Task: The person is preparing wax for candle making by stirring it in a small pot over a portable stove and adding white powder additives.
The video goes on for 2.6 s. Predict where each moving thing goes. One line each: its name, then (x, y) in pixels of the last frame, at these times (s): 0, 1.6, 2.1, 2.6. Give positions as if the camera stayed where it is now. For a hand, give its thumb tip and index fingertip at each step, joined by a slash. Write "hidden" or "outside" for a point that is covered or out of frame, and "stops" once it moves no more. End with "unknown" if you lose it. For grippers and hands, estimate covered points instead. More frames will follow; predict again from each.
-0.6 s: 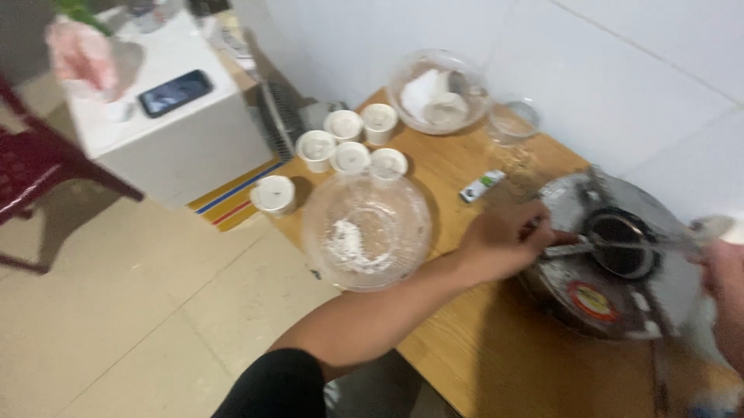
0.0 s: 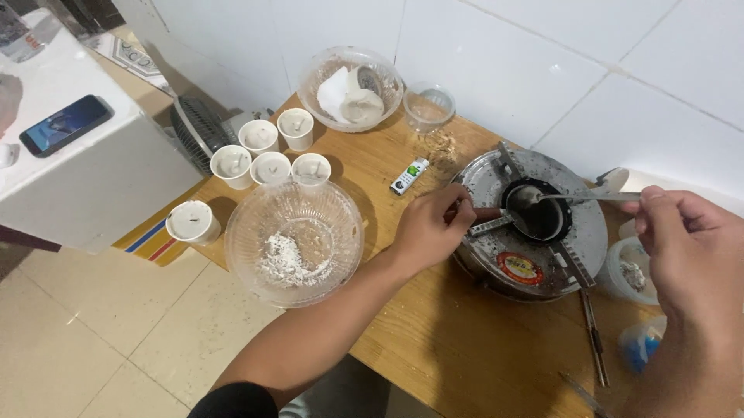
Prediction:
metal spoon: (575, 196) (417, 110) stops
left hand: (464, 206)/(465, 216) (462, 209)/(454, 216) (462, 211)/(446, 219) (468, 211)/(455, 217)
right hand: (649, 187)/(629, 213) (431, 122)/(440, 108) unknown

